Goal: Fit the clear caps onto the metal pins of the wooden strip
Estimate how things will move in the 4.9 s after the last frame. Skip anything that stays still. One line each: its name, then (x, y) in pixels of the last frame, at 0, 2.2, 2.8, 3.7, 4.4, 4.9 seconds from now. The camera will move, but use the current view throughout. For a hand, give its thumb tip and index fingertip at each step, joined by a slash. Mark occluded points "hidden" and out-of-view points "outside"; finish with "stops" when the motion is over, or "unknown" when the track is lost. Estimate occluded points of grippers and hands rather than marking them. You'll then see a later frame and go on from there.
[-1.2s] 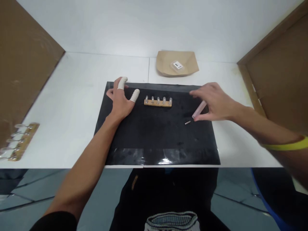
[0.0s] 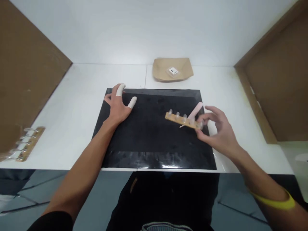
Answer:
left hand: (135, 99)/(127, 85) (141, 97)/(133, 81) (82, 159)/(58, 151) (19, 170)/outside (11, 163)/outside outside
right hand: (197, 129)/(203, 107) outside (122, 159)/(108, 149) (54, 134)/(22, 112) (52, 141)/(22, 116) (50, 138)/(26, 110)

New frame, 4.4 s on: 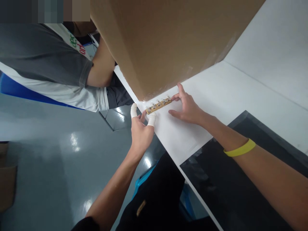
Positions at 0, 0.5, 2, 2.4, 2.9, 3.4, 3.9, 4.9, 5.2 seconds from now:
wooden strip with capped pins: (159, 106) (164, 105) (292, 172) (291, 183) (291, 183) (289, 182) (289, 182) outside outside
left hand: (154, 113)/(137, 102) (155, 109)/(143, 98) (269, 165)/(244, 147) (304, 173)/(266, 143) outside outside outside (289, 139)/(275, 135) (292, 138)/(277, 134)
right hand: (169, 112)/(175, 82) (173, 111)/(183, 80) outside outside outside outside outside outside outside

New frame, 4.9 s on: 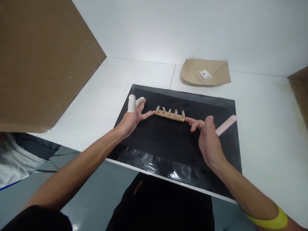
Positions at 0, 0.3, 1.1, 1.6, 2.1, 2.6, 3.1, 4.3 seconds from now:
wooden strip with capped pins: (170, 115) (172, 112) (172, 106) stops
pink stick-shaped tool: (226, 125) (226, 125) (226, 125) (225, 126) (220, 125) (217, 125) stops
small thin metal rod: (207, 139) (207, 139) (207, 139) (207, 139) (207, 139) (207, 139) hidden (197, 143)
clear plastic cap: (158, 108) (160, 105) (162, 99) stops
short metal pin: (158, 112) (159, 110) (161, 104) hidden hidden hidden hidden hidden
left hand: (130, 94)/(144, 93) (133, 92)/(145, 91) (141, 100)/(138, 88) (148, 116)/(148, 108) (146, 120)/(143, 105) (148, 117)/(143, 100) (150, 105)/(145, 89) (161, 105)/(161, 102)
right hand: (211, 116)/(192, 133) (208, 113)/(191, 127) (208, 116)/(208, 124) (236, 125)/(224, 118) (223, 117)/(212, 120) (233, 122)/(212, 117) (198, 141)/(196, 144) (199, 141)/(196, 139)

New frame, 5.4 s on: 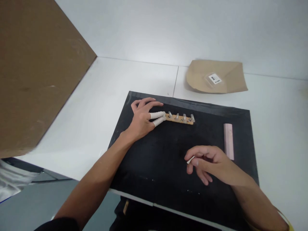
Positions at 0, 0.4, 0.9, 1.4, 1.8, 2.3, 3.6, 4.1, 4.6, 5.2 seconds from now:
small thin metal rod: (191, 160) (191, 159) (188, 166) (189, 168) (190, 153) outside (196, 177) stops
clear plastic cap: (165, 114) (164, 114) (166, 115) (161, 118) (167, 131) hidden (171, 145) (171, 146) hidden hidden
short metal pin: hidden hidden hidden (161, 121) hidden hidden (171, 149) (171, 150) hidden hidden
left hand: (164, 116)/(165, 116) (164, 116)/(164, 116) (164, 116)/(166, 116) (160, 118)/(161, 117) (164, 130)/(166, 128) (186, 184)/(190, 184) (171, 159)/(171, 143) (179, 160)/(171, 139) (171, 151)/(160, 146) (173, 151)/(161, 148)
right hand: (189, 160)/(184, 161) (191, 159)/(187, 160) (189, 167)/(187, 167) (188, 167)/(179, 160) (193, 150)/(186, 149) outside (199, 180)/(192, 176) stops

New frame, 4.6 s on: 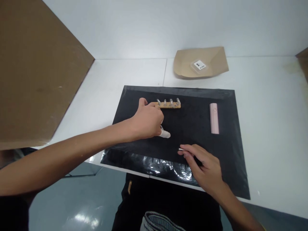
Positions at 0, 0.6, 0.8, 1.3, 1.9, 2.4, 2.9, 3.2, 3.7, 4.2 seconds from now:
clear plastic cap: hidden hidden hidden hidden (159, 128) (155, 129) (155, 133) stops
left hand: (163, 133)/(153, 128) (165, 132)/(153, 129) (166, 131)/(153, 129) (155, 129)/(154, 130) (159, 129)/(156, 129) (154, 133)/(152, 130) (142, 136)/(151, 135) (151, 133)/(147, 128) (154, 132)/(151, 131) (157, 134)/(152, 129)

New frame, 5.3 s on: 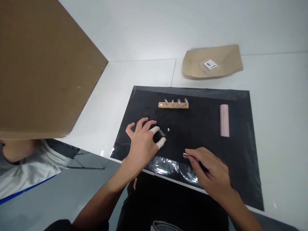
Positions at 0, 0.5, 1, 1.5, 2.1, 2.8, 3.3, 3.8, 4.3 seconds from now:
clear plastic cap: (162, 133) (163, 133) (162, 133) (162, 132) (162, 131) (169, 130) stops
left hand: (162, 135)/(160, 131) (163, 136)/(161, 133) (163, 133)/(162, 132) (162, 133)/(160, 131) (160, 133)/(159, 129) (166, 131)/(168, 129) (165, 131)/(166, 127) (171, 135)/(168, 126) (168, 133)/(168, 129)

